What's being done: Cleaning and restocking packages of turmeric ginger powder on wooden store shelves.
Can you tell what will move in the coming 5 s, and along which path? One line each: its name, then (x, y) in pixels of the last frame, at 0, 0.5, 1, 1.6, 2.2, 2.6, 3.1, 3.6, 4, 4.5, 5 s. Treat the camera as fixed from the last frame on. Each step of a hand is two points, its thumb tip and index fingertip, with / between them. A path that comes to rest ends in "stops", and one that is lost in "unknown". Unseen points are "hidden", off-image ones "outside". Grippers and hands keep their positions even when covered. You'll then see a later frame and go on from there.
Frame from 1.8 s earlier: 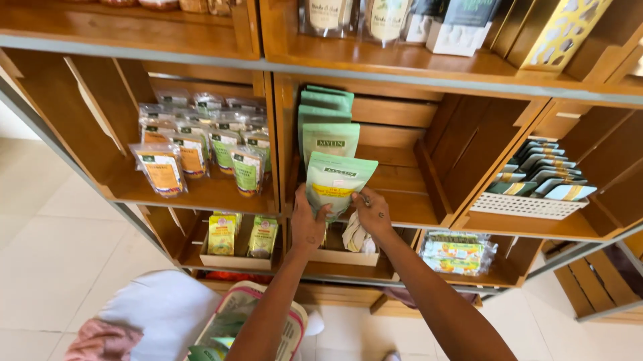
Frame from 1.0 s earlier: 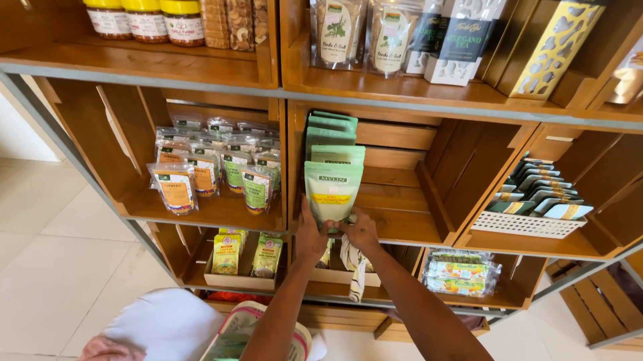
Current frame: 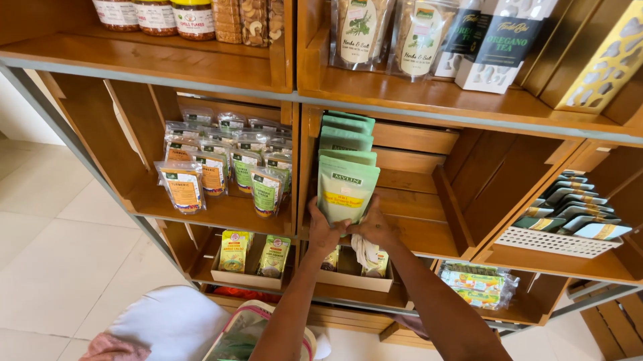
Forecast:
cream patterned wiping cloth: (366, 250) (362, 249) (367, 262) (362, 284) (335, 350) outside outside outside (303, 330) (341, 338) (341, 336)
green Mylin turmeric pouch: hidden outside outside outside outside outside outside outside (262, 334) (354, 292) (367, 290)
left hand: (348, 221)/(316, 197) (347, 221)/(309, 202) (338, 229)/(320, 196) (348, 253)/(331, 226) (315, 338)/(320, 330) outside outside outside (225, 346)/(260, 324) (316, 298)/(361, 295) (323, 308)/(360, 301)
right hand: (345, 228)/(366, 199) (345, 231)/(364, 200) (356, 238)/(368, 220) (353, 257)/(357, 248) (330, 349)/(339, 330) outside outside outside (296, 339)/(295, 327) (343, 349)/(339, 341) (357, 350)/(351, 333)

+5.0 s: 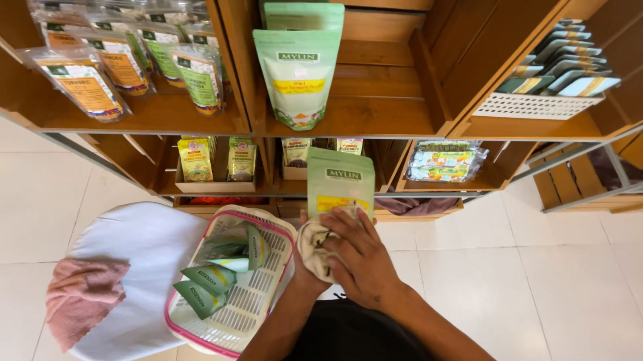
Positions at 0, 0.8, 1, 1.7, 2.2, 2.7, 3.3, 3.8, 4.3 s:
cream patterned wiping cloth: (315, 249) (317, 190) (301, 231) (369, 202) (367, 180) (343, 209) (403, 224) (415, 128) (408, 84)
green Mylin turmeric pouch: (341, 196) (347, 209) (327, 207) (317, 197) (368, 231) (321, 188) (385, 158) (399, 93) (396, 51)
left hand: (295, 219)/(336, 206) (312, 229)/(338, 212) (296, 224)/(330, 211) (318, 212)/(330, 195) (344, 226)/(375, 219) (296, 203)/(336, 192) (367, 208)/(351, 170) (378, 135)/(358, 108) (378, 90)/(360, 63)
right hand: (333, 260)/(325, 245) (324, 249)/(314, 214) (322, 282)/(314, 253) (383, 220)/(371, 208) (363, 190)/(378, 154) (342, 258)/(343, 216) (394, 201)/(403, 171) (397, 129)/(404, 114) (395, 85)/(404, 70)

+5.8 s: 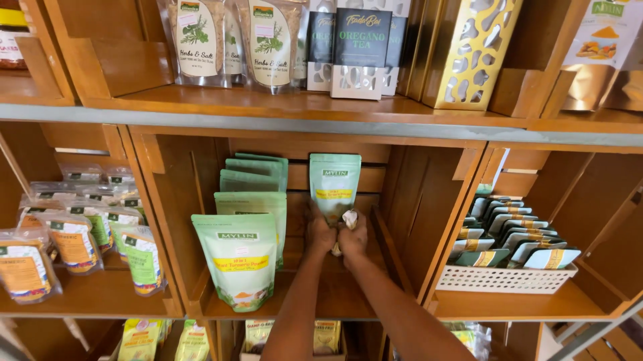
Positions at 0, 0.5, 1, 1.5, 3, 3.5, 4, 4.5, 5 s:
cream patterned wiping cloth: (348, 223) (347, 256) (384, 250) (342, 259) outside outside outside outside outside
green Mylin turmeric pouch: (334, 188) (335, 195) (335, 205) (332, 192) hidden hidden (317, 224) stops
left hand: (337, 221)/(304, 197) (330, 266)/(324, 248) (338, 252)/(328, 222) (336, 248)/(330, 222) outside outside outside outside outside
right hand: (341, 223)/(353, 209) (354, 257)/(348, 250) (393, 231)/(390, 231) (335, 228)/(337, 216) outside outside outside outside outside

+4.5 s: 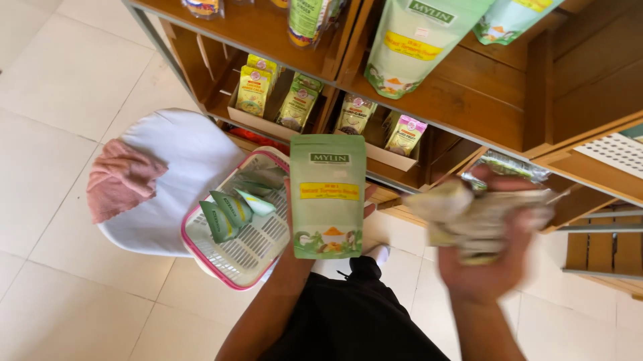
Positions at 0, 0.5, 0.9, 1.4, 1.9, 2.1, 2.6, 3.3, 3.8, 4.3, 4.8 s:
cream patterned wiping cloth: (477, 216) (396, 205) (362, 214) (358, 229) (354, 216) (360, 212) (398, 211) (423, 206) (431, 208) (439, 243) (503, 187)
green Mylin turmeric pouch: (328, 197) (369, 224) (359, 193) (355, 194) (384, 231) (365, 219) (372, 206) (402, 208) (432, 208) (433, 191) (506, 148)
left hand: (307, 192)/(344, 186) (339, 201)/(381, 201) (322, 175)/(379, 174) (328, 184)/(360, 170) (336, 219)/(333, 188) (353, 208)/(365, 198) (337, 194)/(372, 189) (365, 189)/(409, 192) (399, 206)/(429, 204) (424, 203)/(407, 160) (454, 176)/(455, 120)
right hand: (520, 205)/(485, 190) (391, 185)/(393, 160) (330, 259)/(326, 222) (349, 245)/(343, 207) (349, 222)/(336, 196) (354, 219)/(353, 184) (409, 210)/(405, 187) (403, 252)/(401, 220) (405, 238)/(422, 195) (420, 240)/(436, 215) (477, 180)/(498, 162)

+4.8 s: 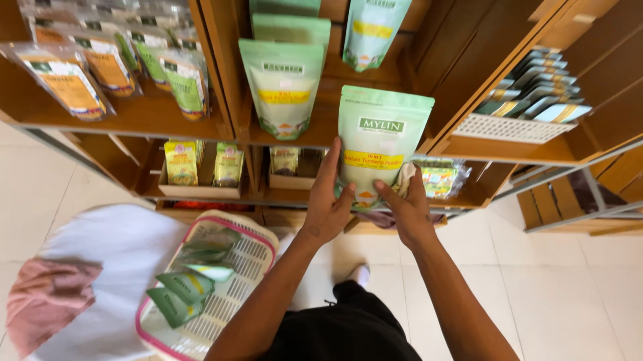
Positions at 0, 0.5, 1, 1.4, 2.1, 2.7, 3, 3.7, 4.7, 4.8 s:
cream patterned wiping cloth: (404, 180) (386, 139) (388, 104) (391, 83) (401, 71) (311, 213) (268, 285) (299, 276) (289, 258) (276, 273)
green Mylin turmeric pouch: (378, 150) (382, 91) (388, 51) (383, 32) (383, 30) (378, 45) stops
green Mylin turmeric pouch: (187, 285) (187, 285) (187, 285) (187, 285) (187, 285) (187, 285) (187, 285) (186, 272) (242, 243) (265, 228)
left hand: (354, 185)/(335, 139) (364, 120)/(346, 78) (370, 75)/(357, 34) (367, 58)/(353, 18) (370, 66)/(340, 36) (310, 216)/(307, 209) (242, 288)/(235, 283) (192, 288)/(192, 291) (231, 244)/(267, 235) (245, 243)/(282, 235)
right hand: (379, 182)/(394, 161) (374, 110)/(391, 92) (386, 69)/(404, 54) (383, 52)/(398, 34) (402, 53)/(413, 47) (316, 201)/(307, 204) (258, 276)/(258, 278) (290, 267)/(292, 267) (288, 266)/(280, 232) (284, 287)/(262, 253)

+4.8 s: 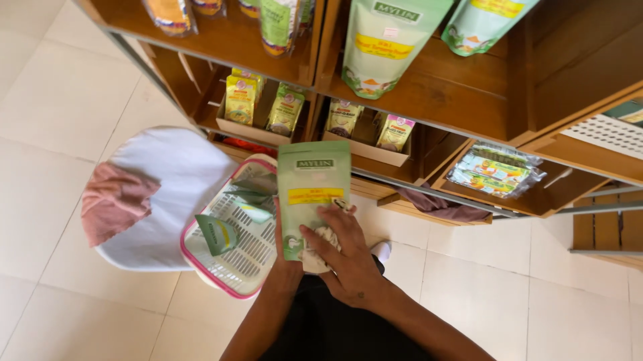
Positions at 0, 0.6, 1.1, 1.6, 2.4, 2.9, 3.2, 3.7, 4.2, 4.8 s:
cream patterned wiping cloth: (321, 247) (320, 237) (353, 246) (384, 241) (352, 232) (443, 231) (439, 227) (471, 184) (499, 96) (493, 59)
green Mylin turmeric pouch: (314, 199) (357, 192) (326, 203) (327, 195) (356, 186) (405, 181) (407, 182) (445, 148) (492, 55) (484, 19)
left hand: (294, 209)/(329, 209) (318, 231)/(333, 195) (303, 207)/(333, 197) (291, 195)/(328, 184) (314, 219)/(341, 197) (369, 211)/(348, 163) (382, 221)/(383, 189) (419, 173)/(415, 149) (457, 79)/(450, 54) (469, 64)/(453, 18)
right hand: (325, 261)/(313, 225) (321, 252)/(312, 205) (332, 253)/(344, 216) (380, 236)/(372, 230) (330, 257)/(333, 203) (419, 229)/(417, 213) (425, 220)/(424, 211) (458, 175)/(460, 166) (496, 86)/(497, 77) (490, 51)/(490, 51)

